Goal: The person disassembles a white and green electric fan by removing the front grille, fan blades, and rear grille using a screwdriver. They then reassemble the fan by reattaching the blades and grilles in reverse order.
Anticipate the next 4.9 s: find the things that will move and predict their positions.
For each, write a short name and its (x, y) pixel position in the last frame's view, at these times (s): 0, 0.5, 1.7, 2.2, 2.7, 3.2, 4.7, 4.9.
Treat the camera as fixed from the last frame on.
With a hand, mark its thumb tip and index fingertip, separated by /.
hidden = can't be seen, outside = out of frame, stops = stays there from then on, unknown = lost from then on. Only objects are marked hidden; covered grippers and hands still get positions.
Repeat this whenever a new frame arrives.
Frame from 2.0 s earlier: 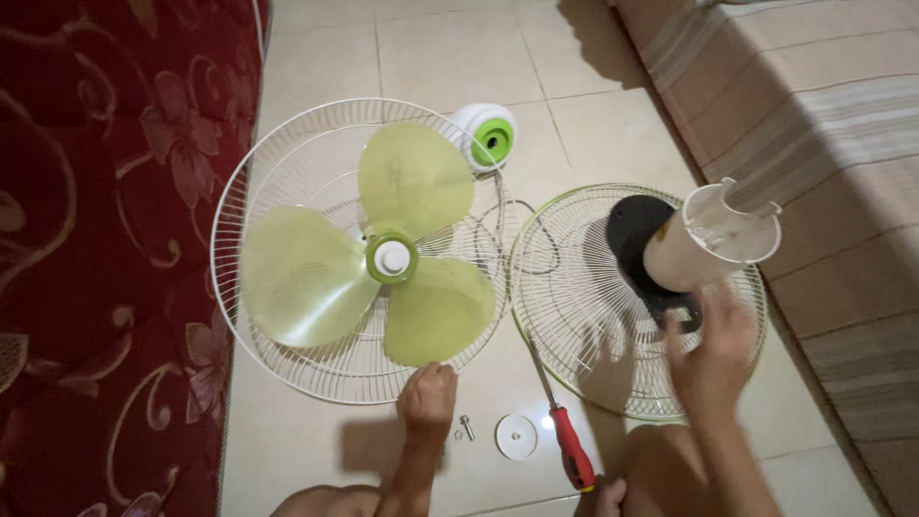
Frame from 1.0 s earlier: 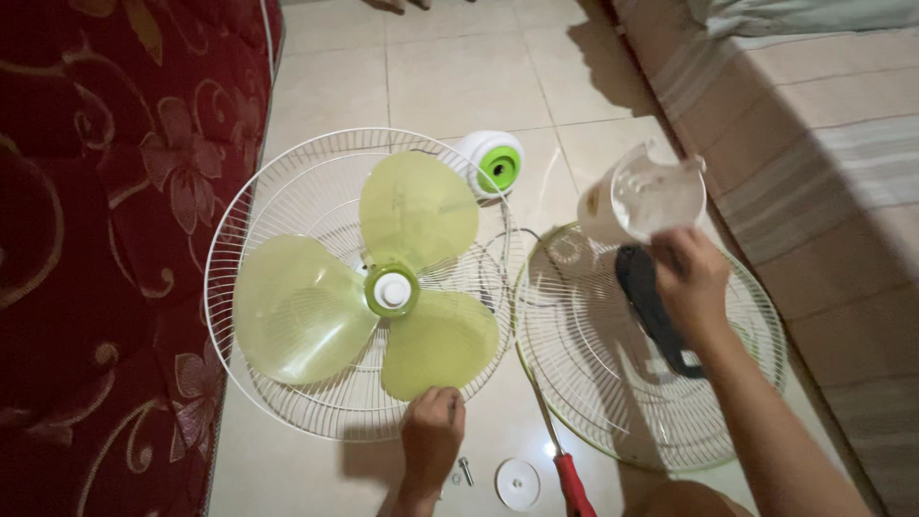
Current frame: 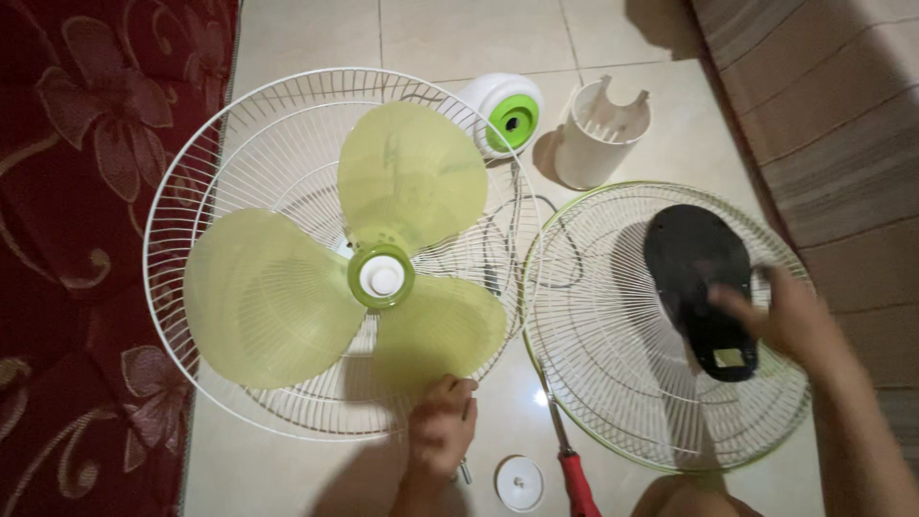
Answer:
black plastic base plate: (702, 287) (713, 281) (753, 175) (678, 140) (665, 132) stops
left hand: (471, 402)/(472, 386) (476, 402)/(475, 394) (468, 401)/(478, 390) (464, 401)/(468, 388) (467, 397)/(470, 386) (478, 407)/(480, 393) (550, 340)/(550, 349) (535, 343)/(547, 346)
right hand: (709, 293)/(750, 275) (710, 354)/(743, 346) (749, 254)/(746, 241) (707, 151)/(698, 163) (755, 201)/(755, 189) (813, 387)/(805, 388) (811, 387)/(798, 399) (809, 385)/(790, 397)

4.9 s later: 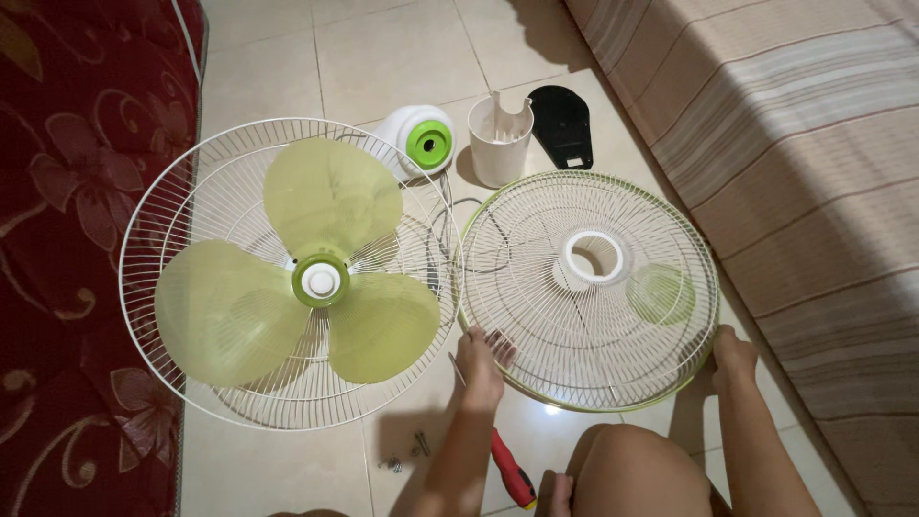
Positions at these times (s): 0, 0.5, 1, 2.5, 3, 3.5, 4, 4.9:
white front fan grille with green rim: (587, 284) (600, 277) (627, 230) (298, 273) (308, 277) (311, 277) (340, 290) (348, 294)
left hand: (475, 327)/(488, 328) (487, 313)/(501, 320) (445, 325)/(464, 310) (155, 350)/(109, 367) (172, 340)/(133, 359) (176, 340)/(135, 358) (199, 337)/(155, 354) (156, 338)/(156, 325)
right hand: (724, 325)/(717, 340) (737, 334)/(717, 313) (754, 315)/(729, 296) (435, 269)/(473, 236) (441, 266)/(476, 238) (444, 273)/(480, 247) (477, 294)/(507, 277) (489, 275)/(488, 265)

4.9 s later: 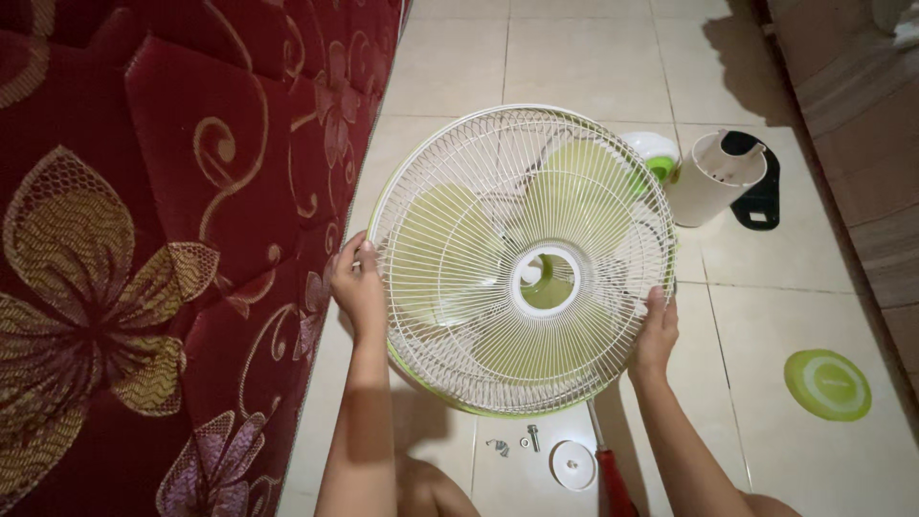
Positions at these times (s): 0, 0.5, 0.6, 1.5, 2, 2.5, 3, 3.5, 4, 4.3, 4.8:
left hand: (366, 246)/(365, 235) (365, 247)/(369, 229) (366, 247)/(370, 228) (422, 285)/(370, 226) (420, 274)/(367, 229) (408, 264)/(365, 230) (409, 273)/(371, 238) (408, 270)/(366, 240) (413, 268)/(368, 233) stops
right hand: (661, 291)/(652, 281) (678, 295)/(658, 285) (681, 298)/(662, 282) (678, 295)/(658, 288) (673, 301)/(663, 301) (676, 287)/(668, 287) (686, 294)/(675, 292) (688, 291)/(670, 290) (687, 289)/(667, 289) (687, 289)/(668, 290) (690, 292)/(676, 282)

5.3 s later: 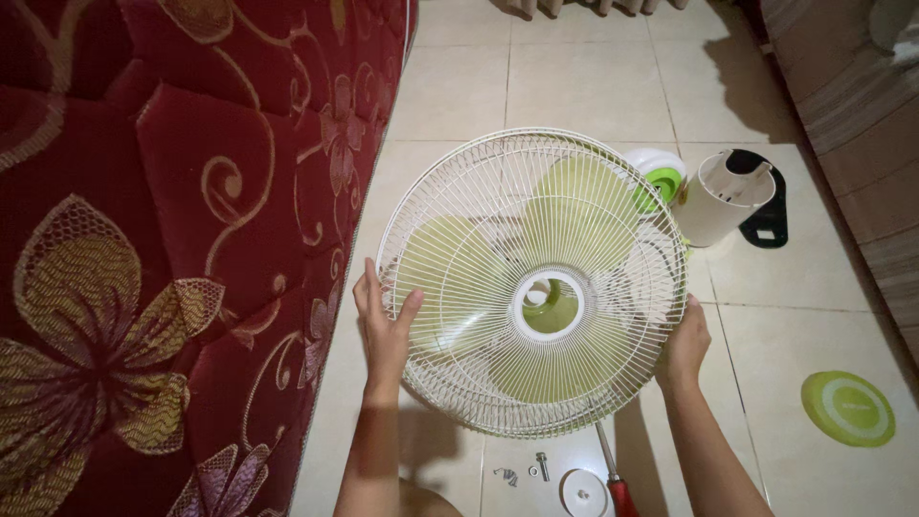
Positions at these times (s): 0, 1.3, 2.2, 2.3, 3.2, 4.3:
white front fan grille with green rim: (534, 286) (536, 299) (558, 291) (559, 293) (582, 305) (611, 321)
round green grille cap: (847, 408) (847, 408) (811, 373) (806, 364) (661, 393) (699, 396)
left hand: (422, 290)/(369, 259) (424, 315)/(381, 284) (454, 320)/(404, 276) (456, 319)/(405, 276) (481, 325)/(426, 270) (483, 358)/(512, 356)
right hand: (693, 302)/(674, 291) (679, 336)/(667, 322) (774, 374)/(817, 364) (798, 369)/(779, 346) (615, 405)/(646, 360) (632, 407)/(681, 347)

